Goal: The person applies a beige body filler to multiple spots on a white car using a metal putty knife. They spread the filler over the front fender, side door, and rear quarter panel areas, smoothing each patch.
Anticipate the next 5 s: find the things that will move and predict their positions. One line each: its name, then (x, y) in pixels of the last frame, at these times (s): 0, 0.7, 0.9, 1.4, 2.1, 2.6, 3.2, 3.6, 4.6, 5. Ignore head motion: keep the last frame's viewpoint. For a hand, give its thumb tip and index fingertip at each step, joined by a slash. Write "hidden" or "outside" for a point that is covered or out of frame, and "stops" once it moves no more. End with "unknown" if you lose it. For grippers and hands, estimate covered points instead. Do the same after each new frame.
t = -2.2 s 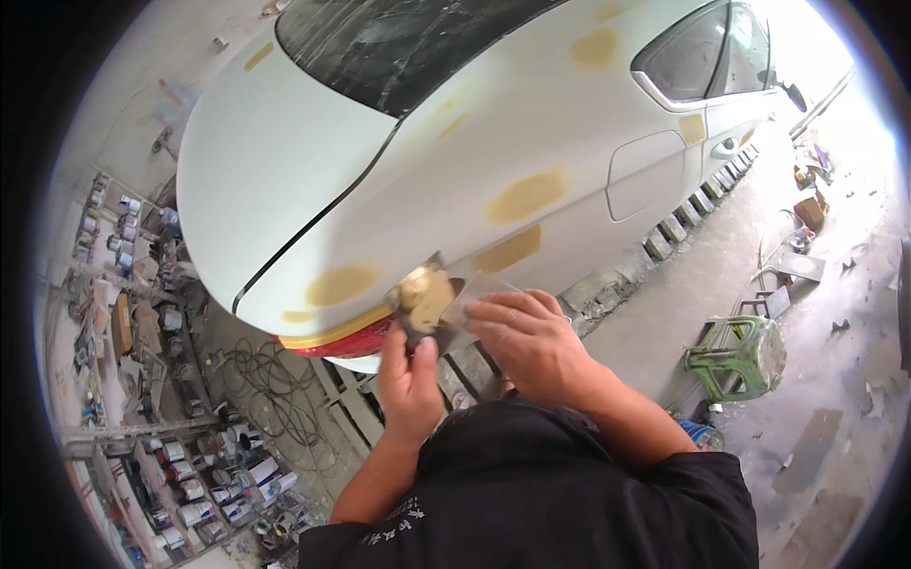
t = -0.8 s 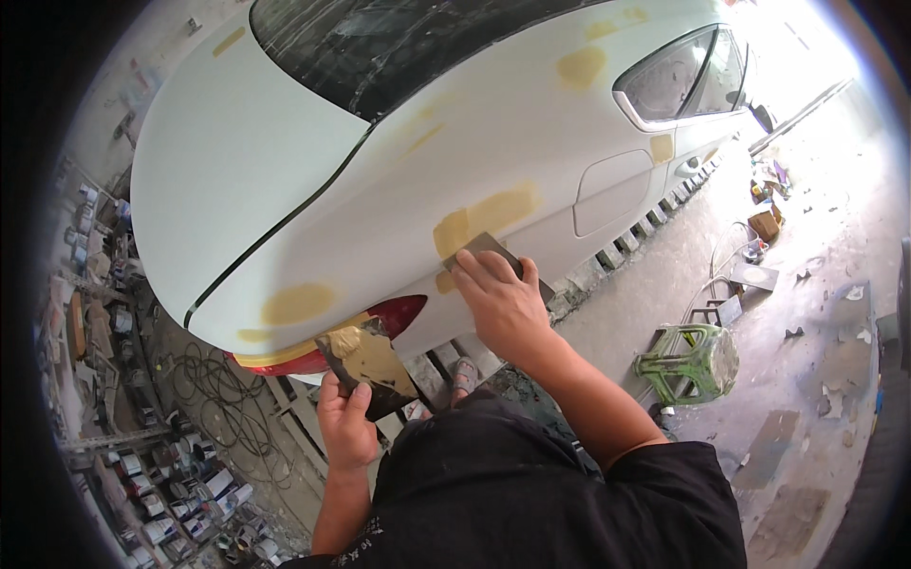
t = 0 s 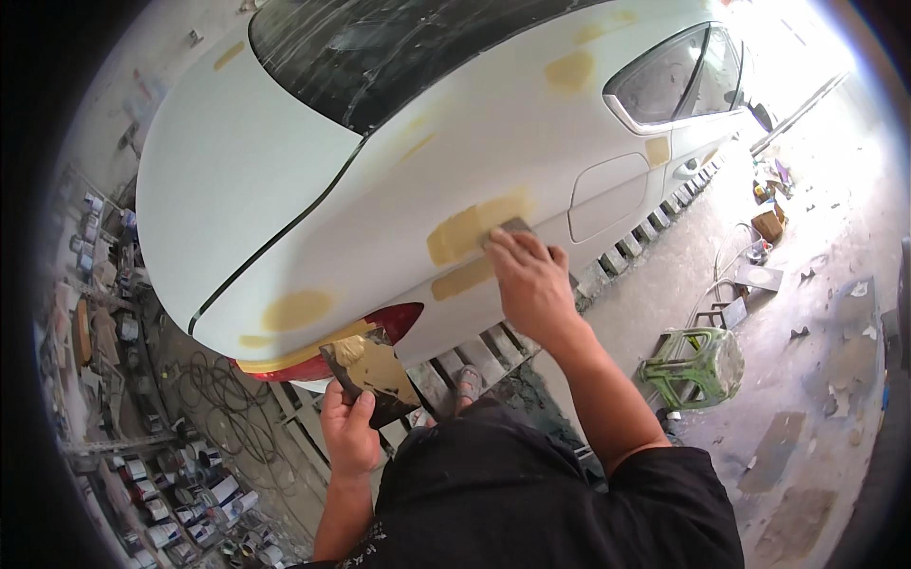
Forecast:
wide metal plate with beige filler: (370, 376) (374, 371) (371, 371) (370, 372) (371, 365) (375, 357) (377, 353) (383, 343) (382, 347) (382, 325)
small metal putty spreader: (524, 252) (494, 241) (484, 279) (510, 257) (537, 240) (540, 252) (553, 233) (551, 227) (526, 269) (445, 341)
left hand: (368, 399)/(358, 364) (372, 394)/(361, 360) (370, 393)/(361, 361) (366, 394)/(358, 364) (368, 388)/(357, 352) (370, 374)/(363, 340) (371, 373)/(364, 339) (378, 362)/(370, 328) (377, 368)/(369, 332) (387, 350)/(374, 317)
right hand: (508, 272)/(491, 243) (478, 268)/(459, 238) (469, 308)/(448, 278) (498, 281)/(475, 251) (525, 254)/(507, 228) (526, 274)/(509, 246) (540, 249)/(524, 225) (539, 241)/(522, 216) (506, 289)/(496, 260) (457, 386)/(440, 360)

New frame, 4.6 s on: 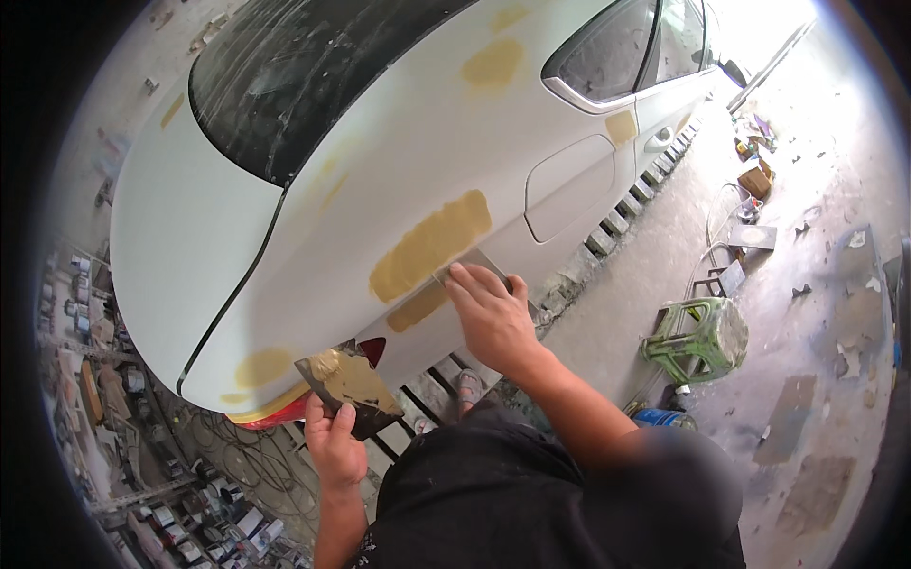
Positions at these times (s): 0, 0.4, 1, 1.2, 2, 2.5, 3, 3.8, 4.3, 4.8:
wide metal plate with beige filler: (349, 388) (342, 369) (326, 389) (329, 389) (320, 400) (318, 401) (324, 398) (331, 391) (338, 383) (356, 366)
small metal putty spreader: (485, 284) (399, 382) (472, 264) (481, 271) (433, 283) (454, 269) (472, 267) (482, 272) (493, 234) (517, 222)
left hand: (347, 409)/(334, 375) (350, 394)/(333, 362) (326, 411)/(307, 375) (325, 409)/(309, 374) (316, 419)/(299, 383) (315, 421)/(299, 390) (320, 419)/(303, 383) (328, 412)/(312, 379) (337, 404)/(318, 368) (354, 387)/(338, 349)
right hand: (468, 309)/(452, 280) (421, 423)/(395, 404) (457, 290)/(436, 261) (464, 301)/(445, 268) (408, 311)/(391, 277) (446, 299)/(432, 259) (458, 293)/(452, 256) (468, 301)/(455, 271) (487, 260)/(473, 233) (503, 238)/(500, 213)

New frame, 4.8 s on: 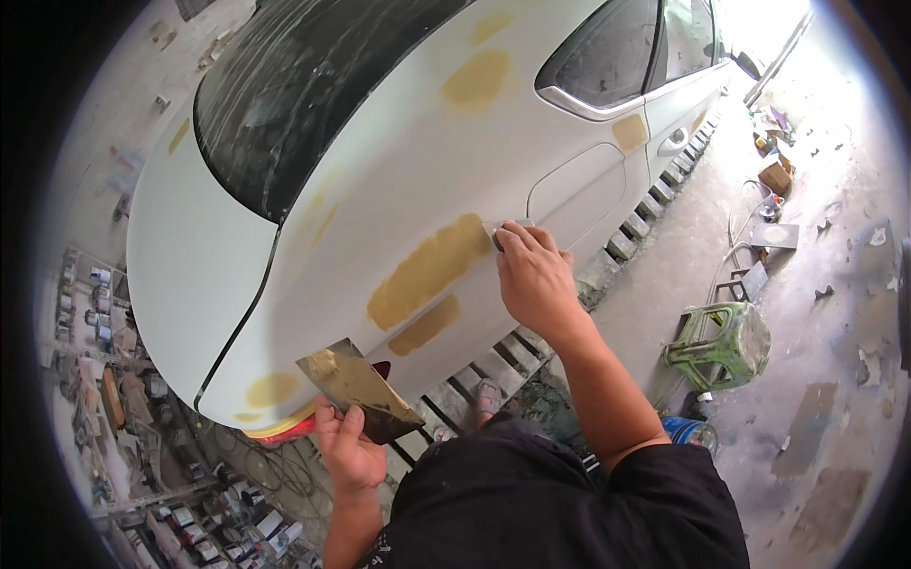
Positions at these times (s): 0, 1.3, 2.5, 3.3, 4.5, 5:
wide metal plate with beige filler: (357, 391) (228, 451) (214, 441) stops
small metal putty spreader: (518, 243) (355, 443) (280, 433) (270, 425) (264, 407) (281, 406)
left hand: (356, 411)/(340, 375) (239, 474)/(217, 450) (212, 454)/(205, 432) (212, 453)/(207, 430) stops
right hand: (504, 260)/(500, 234) (364, 469)/(349, 450) (286, 457)/(271, 431) (270, 446)/(256, 414) (265, 428)/(252, 396) (279, 427)/(268, 395)

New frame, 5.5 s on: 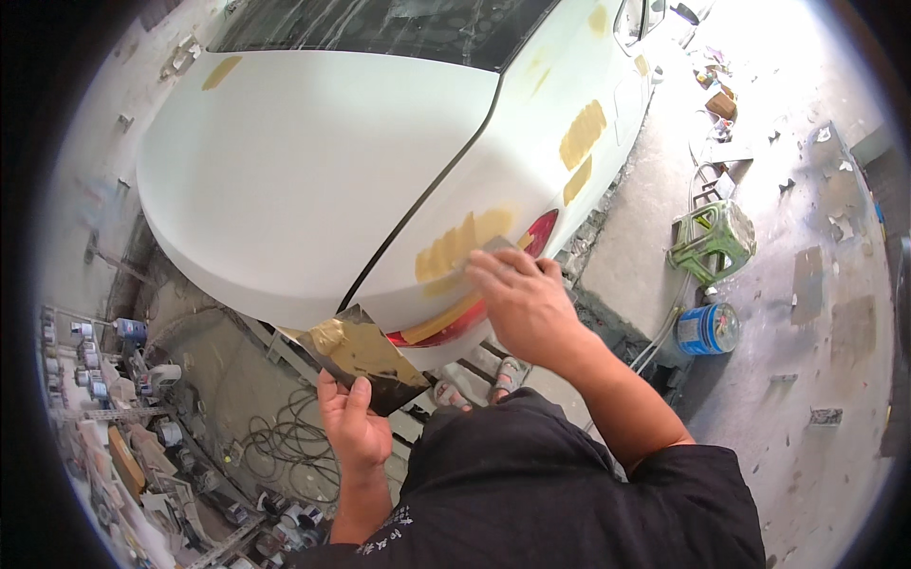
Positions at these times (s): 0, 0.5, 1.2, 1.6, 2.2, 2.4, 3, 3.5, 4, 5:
wide metal plate with beige filler: (363, 358) (361, 361) (357, 364) (360, 358) (363, 361) (362, 361) (368, 353) (398, 332) (421, 322) (387, 349)
small metal putty spreader: (501, 265) (480, 282) (501, 265) (488, 277) (485, 285) (497, 236) (507, 221) (532, 259) (466, 310) (503, 229)
left hand: (360, 382)/(345, 348) (359, 382)/(345, 350) (354, 386)/(336, 353) (358, 381)/(340, 346) (360, 383)/(342, 345) (359, 383)/(342, 347) (362, 375)/(345, 338) (396, 361)/(383, 327) (424, 353)/(415, 321) (388, 375)/(376, 339)
right hand: (499, 300)/(476, 267) (479, 323)/(453, 290) (496, 297)/(471, 263) (484, 316)/(461, 283) (478, 323)/(460, 288) (493, 272)/(475, 236) (507, 256)/(485, 218) (527, 301)/(510, 270) (486, 359)/(455, 335) (505, 264)/(480, 234)

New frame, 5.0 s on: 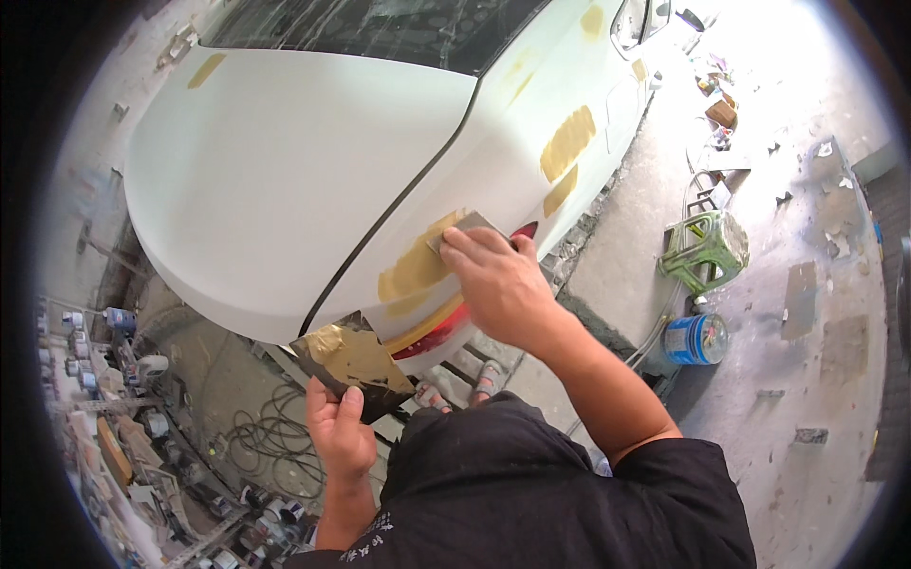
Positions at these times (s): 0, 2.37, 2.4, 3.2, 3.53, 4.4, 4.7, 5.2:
wide metal plate with beige filler: (352, 366) (381, 360) (384, 358) (372, 369) (376, 365) (380, 375) (376, 369) (379, 364)
small metal putty spreader: (474, 245) (508, 263) (507, 263) (485, 249) (519, 222) (496, 261) (517, 226) (521, 232)
left hand: (352, 391)/(341, 355) (378, 388)/(362, 349) (381, 385)/(365, 347) (373, 393)/(346, 353) (374, 390)/(348, 351) (381, 399)/(351, 358) (379, 394)/(349, 352) (378, 390)/(350, 350)
right hand: (475, 282)/(450, 249) (511, 299)/(486, 266) (513, 307)/(489, 271) (477, 286)/(457, 249) (511, 260)/(493, 229) (490, 297)/(472, 264) (510, 264)/(490, 233) (513, 269)/(496, 237)

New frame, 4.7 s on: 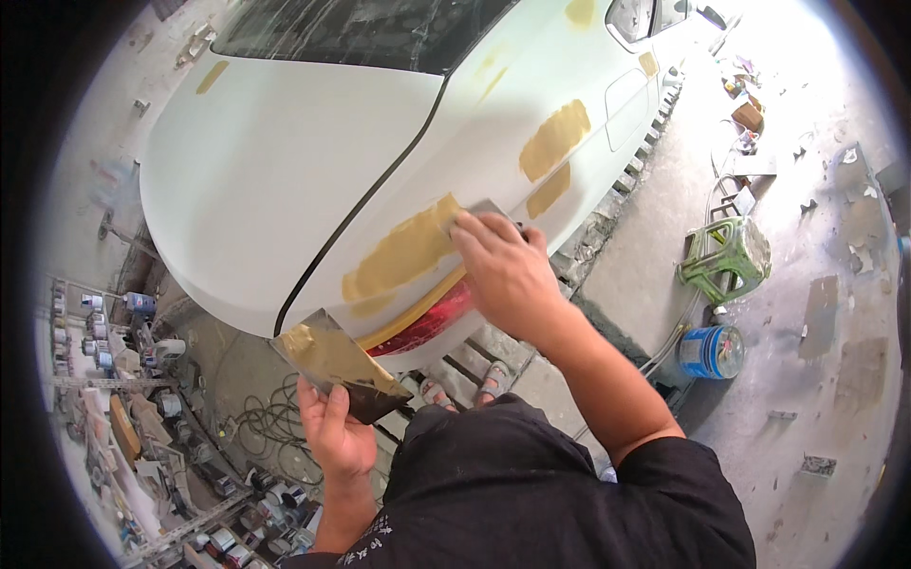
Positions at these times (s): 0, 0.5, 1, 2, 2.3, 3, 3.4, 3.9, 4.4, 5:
wide metal plate with beige filler: (339, 366) (341, 361) (353, 356) (347, 369) (319, 360) (276, 350) (255, 344) (259, 350) (263, 350) (267, 351)
small metal putty spreader: (488, 229) (492, 235) (497, 222) (503, 243) (455, 294) (345, 375) (396, 334) (386, 325) (391, 318) (379, 331)
left hand: (339, 390)/(317, 348) (338, 386)/(317, 346) (349, 382)/(327, 342) (344, 391)/(325, 352) (311, 383)/(301, 343) (274, 380)/(265, 343) (250, 367)/(238, 330) (254, 370)/(246, 334) (257, 371)/(250, 334) (261, 371)/(254, 332)
right hand: (480, 268)/(460, 236) (484, 273)/(467, 240) (489, 259)/(474, 224) (498, 269)/(487, 239) (446, 322)/(441, 291) (345, 421)/(327, 399) (383, 363)/(375, 336) (371, 367)/(360, 330) (376, 359)/(368, 325) (356, 364)/(353, 330)

